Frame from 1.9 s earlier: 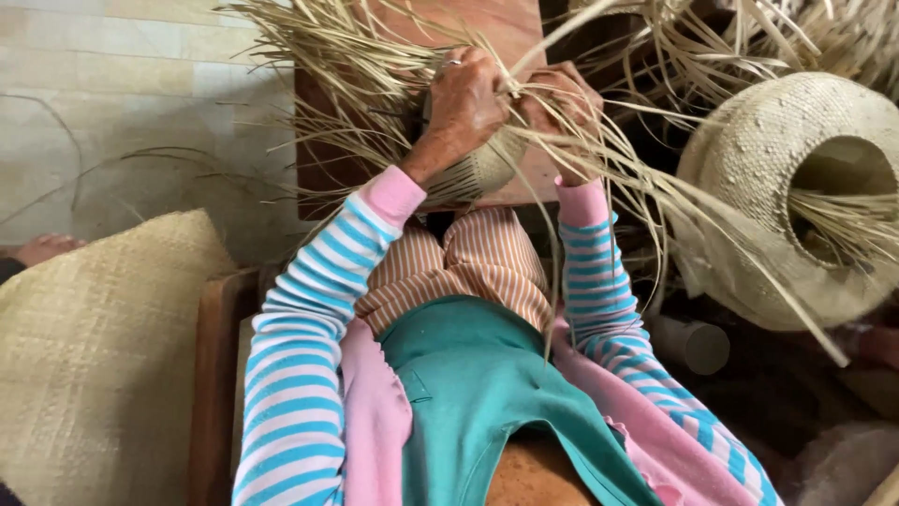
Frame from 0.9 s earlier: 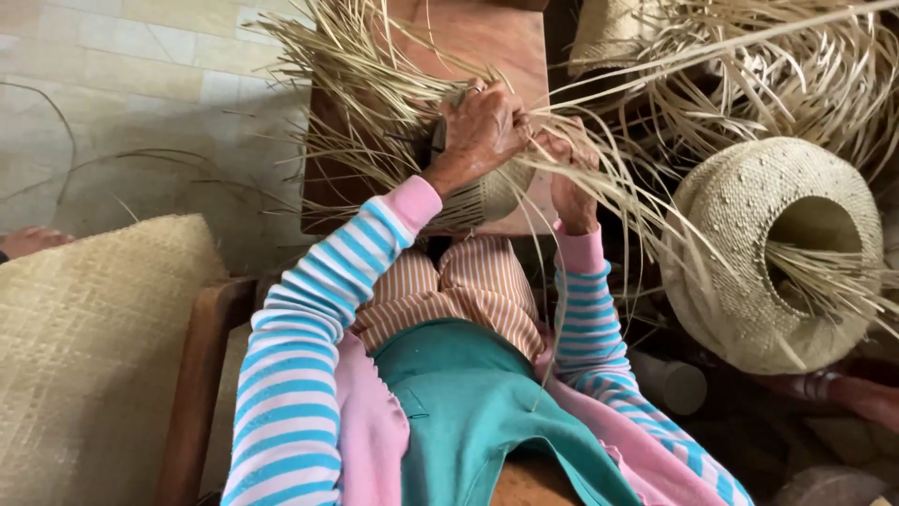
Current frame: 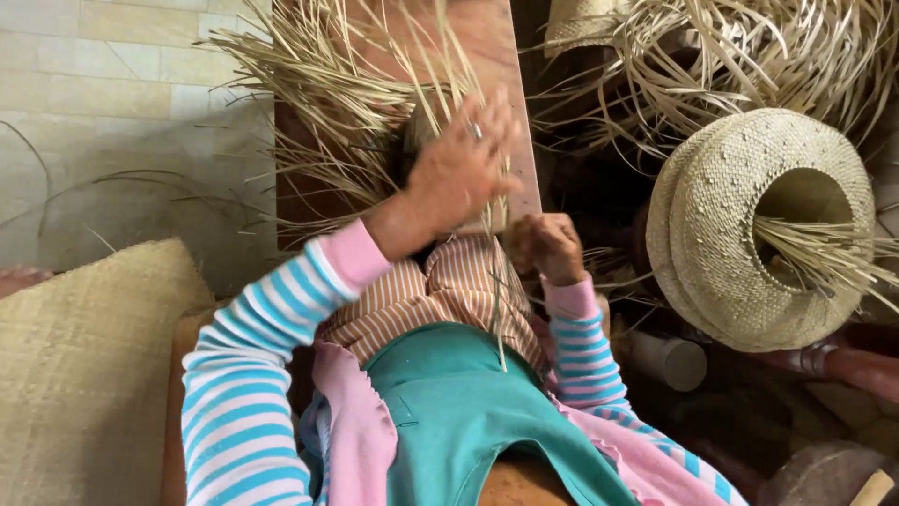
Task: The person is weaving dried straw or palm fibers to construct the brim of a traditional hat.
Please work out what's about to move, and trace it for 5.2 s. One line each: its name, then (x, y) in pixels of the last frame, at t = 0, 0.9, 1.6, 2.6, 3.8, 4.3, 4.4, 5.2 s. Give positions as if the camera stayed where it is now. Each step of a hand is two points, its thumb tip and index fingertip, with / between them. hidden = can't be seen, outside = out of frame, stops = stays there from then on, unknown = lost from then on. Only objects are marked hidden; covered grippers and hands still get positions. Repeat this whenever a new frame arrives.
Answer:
partly woven straw hat piece with loose strands: (457, 171) (447, 123) (451, 123) (466, 107) (468, 97) (458, 117) (457, 116) (448, 128)
left hand: (524, 176)/(514, 119) (507, 185)/(495, 143) (513, 180)/(493, 157) (517, 171)/(502, 150) (522, 168)/(516, 138) (521, 184)/(513, 154) (520, 188)/(512, 157) (517, 185)/(501, 142)
right hand: (542, 217)/(522, 248) (492, 122)/(497, 119) (491, 128)/(496, 127) (513, 113)/(515, 116) (507, 104)/(511, 107) (510, 120)/(510, 119) (508, 121)/(510, 120) (494, 125)/(498, 126)

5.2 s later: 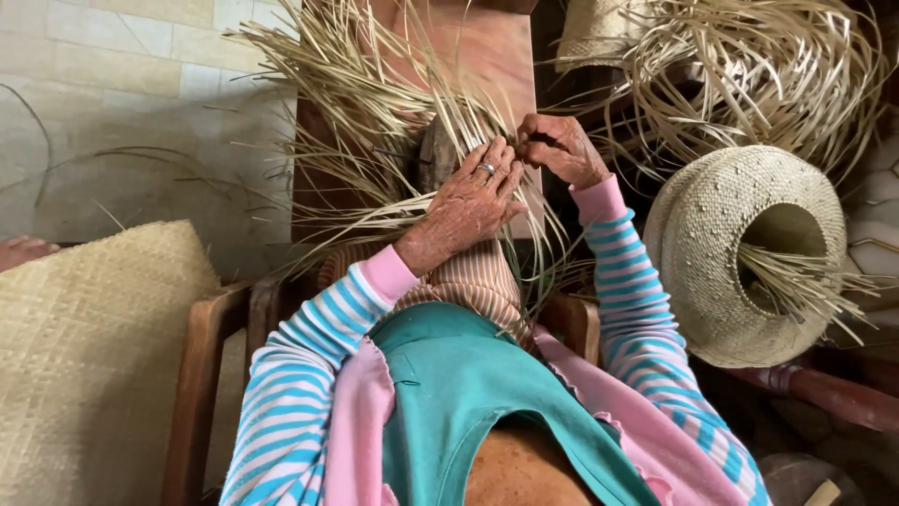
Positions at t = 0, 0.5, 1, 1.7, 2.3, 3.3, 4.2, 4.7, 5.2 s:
partly woven straw hat piece with loose strands: (472, 146) (470, 144) (467, 148) (477, 170) (488, 173) (489, 175) (479, 171) (478, 172) (474, 179)
left hand: (532, 205)/(520, 165) (528, 209)/(518, 173) (528, 212)/(516, 175) (519, 217)/(537, 206) (512, 151)/(494, 154) (484, 163)/(479, 163) (460, 179)/(449, 150) stops
right hand: (514, 147)/(517, 147) (511, 132)/(512, 137) (516, 141)/(508, 139) (536, 169)/(536, 153) (524, 198)/(525, 203) (501, 195)/(513, 159) (501, 193)/(513, 155) (515, 187)/(518, 158) (504, 171)/(499, 152)

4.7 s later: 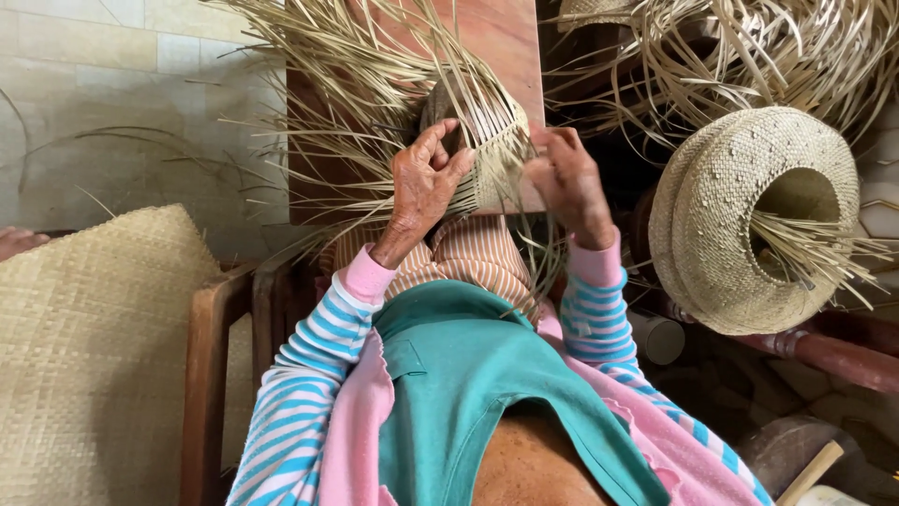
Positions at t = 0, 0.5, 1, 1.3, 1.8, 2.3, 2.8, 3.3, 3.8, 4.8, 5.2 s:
partly woven straw hat piece with loose strands: (486, 148) (484, 156) (475, 162) (472, 164) (471, 164) (472, 158) (477, 164) (476, 165) (479, 168) stops
left hand: (473, 154)/(458, 124) (470, 150)/(459, 124) (466, 154)/(462, 119) (468, 159)/(466, 143) (466, 156)/(458, 137) (468, 153)/(453, 130) (486, 150)/(464, 105) (468, 146)/(479, 125) (486, 145)/(451, 98) (494, 151)/(479, 86) (493, 141)/(480, 141)
right hand: (526, 163)/(529, 131) (519, 148)/(514, 127) (486, 169)/(485, 142) (467, 146)/(474, 142) (470, 147)/(481, 151) (474, 175)/(473, 174) (478, 134)/(487, 126) (521, 236)/(479, 161) (480, 130)/(487, 134) (482, 157)/(484, 109) (519, 143)/(512, 117)

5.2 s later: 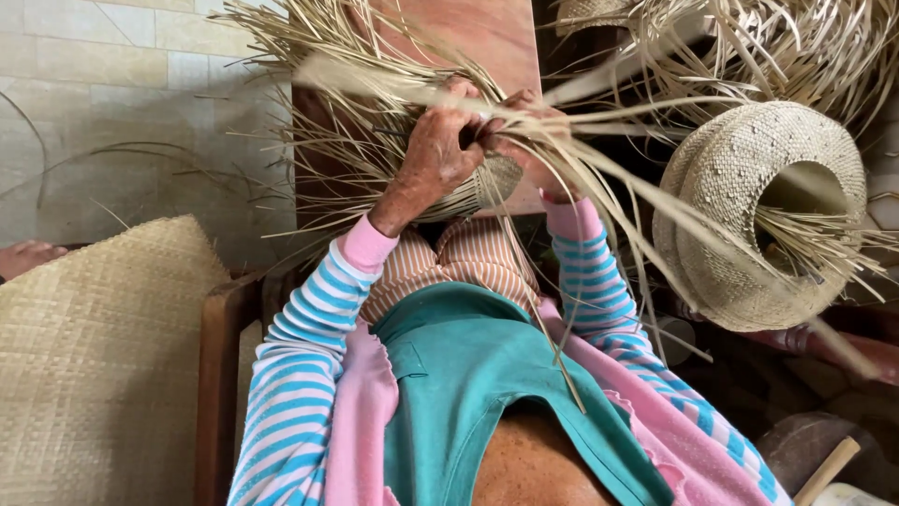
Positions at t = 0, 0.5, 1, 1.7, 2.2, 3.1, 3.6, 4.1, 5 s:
partly woven straw hat piece with loose strands: (480, 169) (485, 165) (487, 162) (492, 165) (494, 162) (499, 159) stops
left hand: (498, 136)/(485, 137) (507, 132)/(487, 130) (502, 125)/(489, 131) (496, 128)/(491, 126) (508, 131)/(491, 99) (525, 130)/(518, 82) (505, 134)/(509, 81) (510, 130)/(497, 93) (510, 118)/(499, 124)
right hand: (524, 139)/(516, 113) (515, 126)/(509, 129) (510, 128)/(507, 130) (495, 121)/(503, 117) (505, 121)/(520, 118) (578, 145)/(538, 97) (563, 104)/(542, 86) (605, 131)/(537, 91) (549, 140)/(537, 112)

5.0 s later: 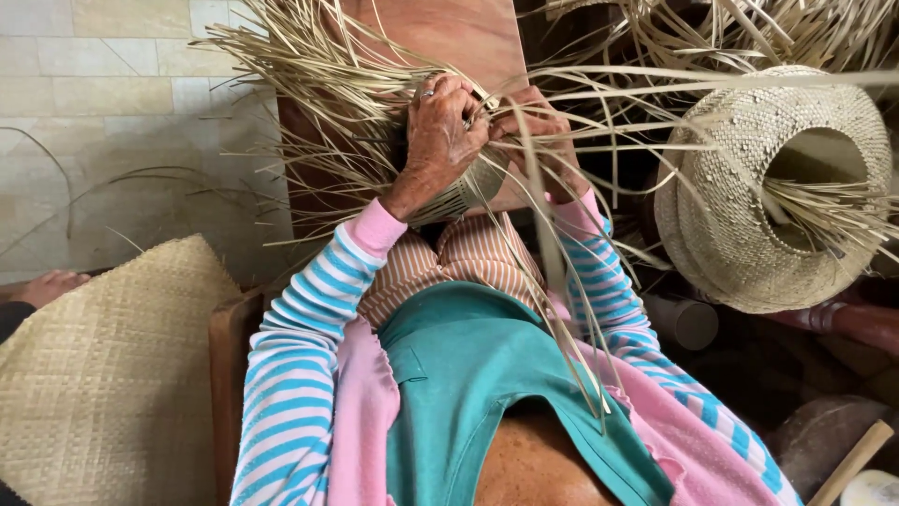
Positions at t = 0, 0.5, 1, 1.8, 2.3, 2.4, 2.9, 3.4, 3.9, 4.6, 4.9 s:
partly woven straw hat piece with loose strands: (472, 166) (469, 165) (469, 164) (467, 163) (470, 152) (471, 146) (471, 135) (466, 124) stops
left hand: (477, 121)/(467, 128) (470, 125)/(471, 118) (484, 113)/(471, 107) (483, 115)/(471, 117) (466, 71)/(452, 77) (422, 47)/(425, 37) (531, 157)/(520, 127) (524, 177)/(511, 153) (526, 171)/(509, 156) (526, 177)/(509, 143) (529, 183)/(507, 151)
right hand: (514, 140)/(502, 112) (494, 116)/(490, 123) (496, 130)/(494, 131) (520, 112)/(510, 100) (576, 133)/(518, 153) (586, 153)/(527, 201) (538, 160)/(527, 197) (511, 97)/(501, 104) (512, 89)/(513, 100) (503, 101)/(501, 107) (498, 102)/(497, 100)

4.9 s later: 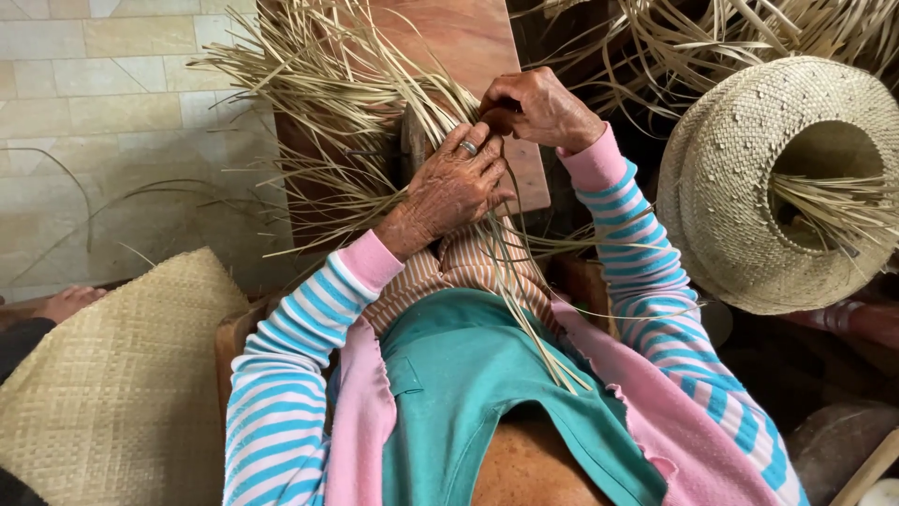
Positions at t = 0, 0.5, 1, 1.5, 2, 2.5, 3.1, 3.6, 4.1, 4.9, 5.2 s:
partly woven straw hat piece with loose strands: (452, 138) (454, 138) (452, 140) (443, 155) (447, 162) (450, 156) (447, 168) (427, 185) (435, 185) (428, 179) (428, 180)
left hand: (518, 196)/(496, 163) (513, 193)/(495, 167) (517, 197)/(498, 156) (516, 197)/(516, 177) (435, 147)/(425, 156) (425, 167)/(407, 141) (423, 168)/(415, 140) (416, 170)/(411, 142) (429, 177)/(416, 139) (426, 170)/(411, 134) (430, 167)/(412, 129)
right hand: (484, 115)/(483, 113) (484, 111)/(495, 117) (486, 115)/(479, 121) (432, 165)/(430, 163) (504, 151)/(505, 144) (473, 218)/(477, 221) (511, 124)/(510, 104) (450, 172)/(438, 144) (424, 145)/(430, 130) (418, 193)/(423, 188) (409, 165)/(413, 164)

